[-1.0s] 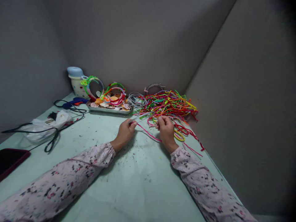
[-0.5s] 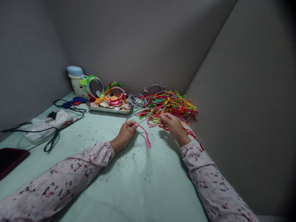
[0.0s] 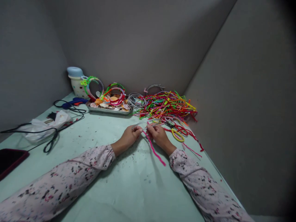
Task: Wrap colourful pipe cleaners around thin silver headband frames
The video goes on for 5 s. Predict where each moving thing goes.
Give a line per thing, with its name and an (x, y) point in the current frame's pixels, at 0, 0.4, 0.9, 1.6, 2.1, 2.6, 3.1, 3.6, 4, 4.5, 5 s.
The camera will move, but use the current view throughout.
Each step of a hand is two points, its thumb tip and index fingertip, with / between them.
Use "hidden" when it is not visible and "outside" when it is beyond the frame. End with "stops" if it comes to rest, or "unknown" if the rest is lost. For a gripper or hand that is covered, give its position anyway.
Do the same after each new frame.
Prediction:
pink pipe cleaner: (152, 147) (154, 150) (152, 148) (149, 143) (153, 150) (152, 147) (147, 139) (141, 141) (136, 138) (140, 140) (151, 144)
thin silver headband frame: (146, 121) (149, 127) (149, 125) (150, 126) (150, 126) (149, 125) (149, 126) (150, 126) (150, 126) (149, 125) (152, 131)
right hand: (148, 125)/(147, 131) (148, 127)/(151, 136) (148, 126)/(150, 136) (148, 127)/(149, 137) (148, 127)/(149, 136) (148, 126)/(149, 136) (148, 127)/(148, 135) (148, 127)/(147, 136) (147, 127)/(146, 136) (148, 127)/(147, 135) (148, 126)/(149, 135)

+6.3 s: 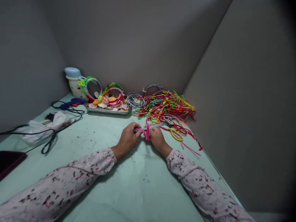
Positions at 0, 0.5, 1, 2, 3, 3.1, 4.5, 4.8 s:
pink pipe cleaner: (148, 131) (139, 128) (132, 129) (129, 140) (129, 146) (130, 146) (131, 140) (131, 138)
thin silver headband frame: (152, 126) (151, 128) (151, 131) (150, 132) (150, 136) (151, 136) (149, 133) (148, 130)

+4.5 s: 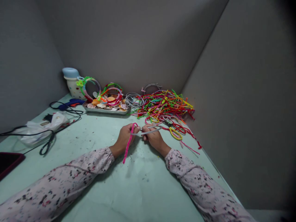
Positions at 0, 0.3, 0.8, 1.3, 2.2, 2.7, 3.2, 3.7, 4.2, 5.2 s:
pink pipe cleaner: (130, 139) (130, 138) (134, 130) (135, 128) (140, 111) (125, 118) (122, 119) (121, 117) (120, 116) (123, 115)
thin silver headband frame: (148, 133) (147, 129) (148, 124) (149, 122) (152, 122) (151, 131) (148, 136) (147, 133) (148, 132) (149, 130)
left hand: (140, 127)/(137, 134) (140, 127)/(137, 134) (139, 125)/(140, 128) (143, 129)/(142, 120) (139, 126)/(136, 114) (142, 129)/(140, 131) (139, 126)/(137, 130) (138, 127)/(136, 132) (139, 126)/(136, 132) (139, 128)/(140, 126)
right hand: (143, 127)/(143, 134) (143, 127)/(143, 135) (146, 123)/(145, 133) (145, 125)/(144, 134) (150, 120)/(147, 127) (146, 123)/(144, 133) (146, 124)/(144, 130) (146, 126)/(145, 136) (146, 125)/(145, 134) (146, 124)/(145, 130)

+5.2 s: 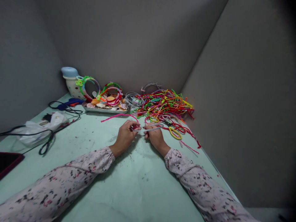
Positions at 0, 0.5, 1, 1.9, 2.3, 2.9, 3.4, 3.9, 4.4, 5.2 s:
pink pipe cleaner: (123, 115) (124, 114) (127, 114) (130, 116) (133, 121) (134, 121) (137, 123) (138, 123) (140, 126) (140, 126)
thin silver headband frame: (149, 129) (149, 132) (149, 137) (148, 140) (147, 142) (148, 143) (147, 141) (148, 139) (147, 138) (144, 133)
left hand: (139, 128)/(139, 126) (140, 127)/(140, 125) (141, 127)/(141, 126) (140, 127)/(140, 127) (140, 128)/(141, 128) (140, 127)/(141, 127) (139, 127)/(140, 130) (139, 126)/(140, 129) (139, 126)/(138, 132) (138, 124)/(137, 129)

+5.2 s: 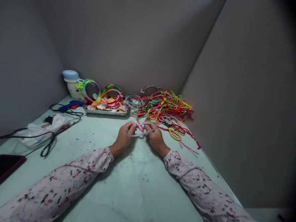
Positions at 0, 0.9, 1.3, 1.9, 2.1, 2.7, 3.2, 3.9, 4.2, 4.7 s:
pink pipe cleaner: (140, 127) (149, 133) (149, 141) (149, 142) (150, 143) (149, 145) (150, 151) (153, 150) (152, 147) (151, 144)
thin silver headband frame: (144, 134) (120, 112) (134, 123) (139, 117) (139, 113) (142, 120) (142, 119) (146, 128) (148, 127) (148, 126)
left hand: (137, 125)/(137, 130) (134, 122)/(133, 125) (140, 127)/(138, 132) (141, 128)/(138, 133) (142, 130)/(139, 134) (140, 130)/(138, 135) (142, 129)/(139, 137) (143, 133)/(140, 134) stops
right hand: (146, 125)/(143, 126) (150, 125)/(143, 125) (146, 126)/(145, 127) (147, 126)/(146, 129) (146, 127)/(145, 131) (144, 129)/(143, 135) (144, 129)/(143, 134) (145, 128)/(144, 135) stops

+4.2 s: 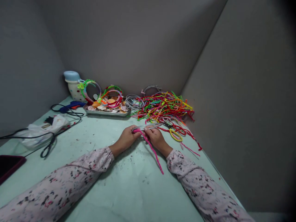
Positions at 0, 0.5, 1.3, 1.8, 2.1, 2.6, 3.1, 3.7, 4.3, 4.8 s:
pink pipe cleaner: (152, 148) (151, 144) (158, 135) (156, 127) (156, 127) (153, 124) (150, 121) (149, 121) (148, 119) (145, 116)
left hand: (142, 133)/(140, 134) (142, 132)/(140, 134) (142, 131)/(139, 134) (142, 131)/(139, 133) (142, 130)/(139, 132) (141, 130)/(137, 134) (139, 131)/(137, 134) (140, 129)/(137, 135) stops

